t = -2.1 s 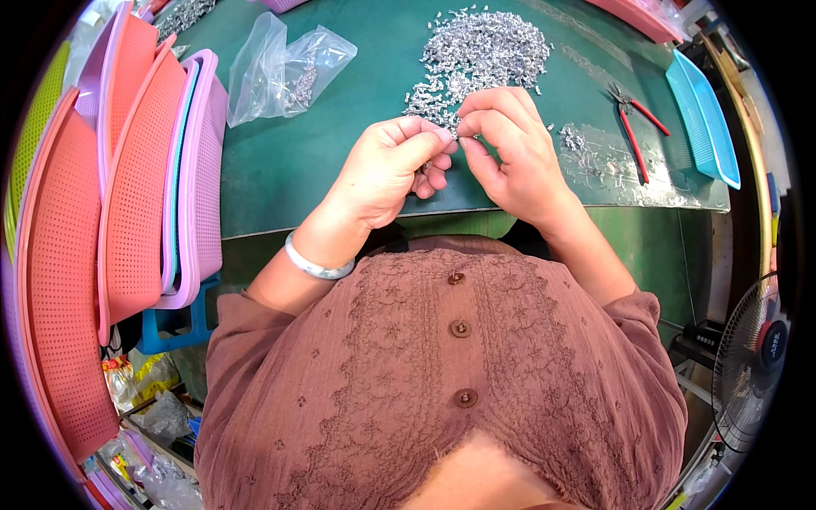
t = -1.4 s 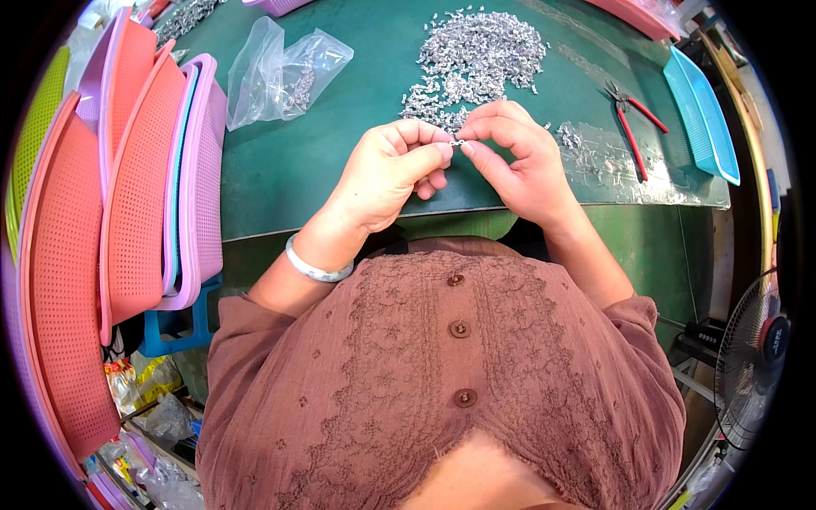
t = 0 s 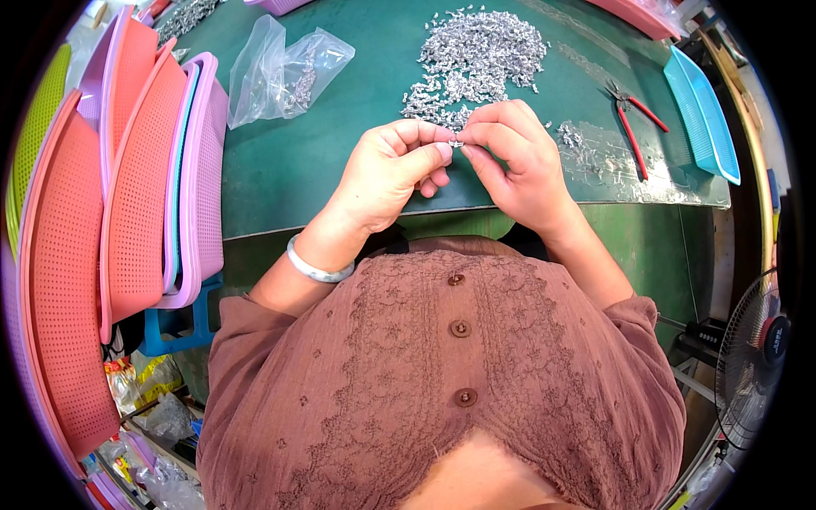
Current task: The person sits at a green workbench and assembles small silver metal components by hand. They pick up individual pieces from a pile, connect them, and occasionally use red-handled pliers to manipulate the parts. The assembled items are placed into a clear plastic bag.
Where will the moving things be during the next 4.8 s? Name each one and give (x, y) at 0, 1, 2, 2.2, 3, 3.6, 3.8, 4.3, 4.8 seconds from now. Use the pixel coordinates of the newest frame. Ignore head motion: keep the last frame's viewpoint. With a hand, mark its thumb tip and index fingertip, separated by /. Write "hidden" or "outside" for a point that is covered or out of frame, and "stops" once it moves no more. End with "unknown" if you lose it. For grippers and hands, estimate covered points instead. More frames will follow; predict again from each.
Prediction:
left hand: (446, 147)/(454, 141) (443, 147)/(451, 143) (425, 131)/(439, 130) (428, 131)/(441, 130) (432, 134)/(443, 132) (435, 133)/(446, 134) (446, 135)/(453, 142) (453, 142)/(454, 147) (449, 144)/(454, 142)
right hand: (470, 148)/(471, 140) (469, 148)/(469, 138) (480, 134)/(478, 127) (484, 133)/(482, 128) (485, 139)/(484, 133) (483, 143)/(485, 137) (480, 145)/(483, 136) stops

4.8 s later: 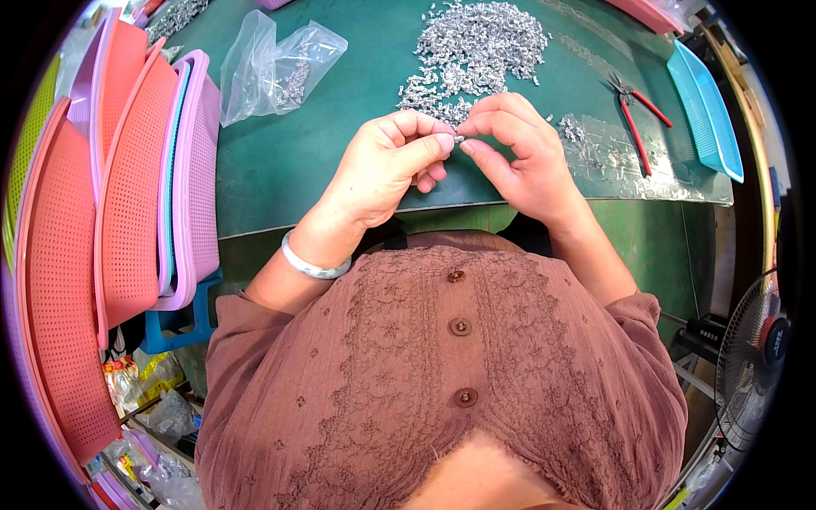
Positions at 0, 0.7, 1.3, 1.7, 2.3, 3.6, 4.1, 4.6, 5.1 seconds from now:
handful of small silver metal parts: hidden (412, 154) (412, 157) (423, 167) hidden (417, 158) (411, 155) stops
small silver metal part: hidden hidden hidden hidden hidden (453, 123) (453, 133) (412, 132) hidden
left hand: (446, 139)/(451, 137) (421, 126)/(434, 123) (427, 125)/(438, 125) (446, 135)/(453, 141) (442, 137)/(446, 137) (438, 120)/(446, 132) (445, 132)/(448, 132) (408, 124)/(423, 118) (415, 119)/(430, 123)
right hand: (473, 144)/(472, 132) (472, 137)/(472, 131) (473, 135)/(474, 129) (472, 140)/(475, 131) (477, 141)/(472, 131) (468, 126)/(462, 118) (467, 135)/(465, 128) (480, 147)/(476, 140) (476, 144)/(474, 137)

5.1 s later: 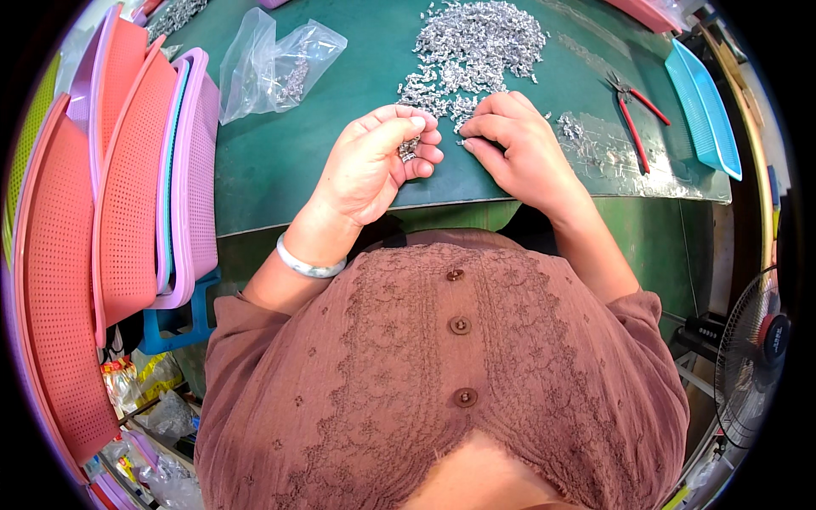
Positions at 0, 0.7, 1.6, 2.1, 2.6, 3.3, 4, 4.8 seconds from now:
handful of small silver metal parts: (408, 149) (411, 153) (416, 162) (421, 163) (416, 153) (426, 161) (429, 162) (429, 155)
small silver metal part: hidden hidden (448, 129) (452, 131) (429, 143) hidden hidden hidden
left hand: (414, 116)/(429, 120) (423, 121)/(435, 124) (435, 122)/(443, 131) (439, 131)/(445, 131) (421, 127)/(434, 120) (445, 129)/(454, 138) (446, 132)/(451, 136) (441, 124)/(452, 127)
right hand: (475, 141)/(474, 134) (533, 124)/(530, 113) (461, 130)/(453, 103) (466, 137)/(460, 97) (482, 133)/(478, 124) (479, 131)/(481, 125) (491, 131)/(489, 122) (481, 118)/(482, 119)

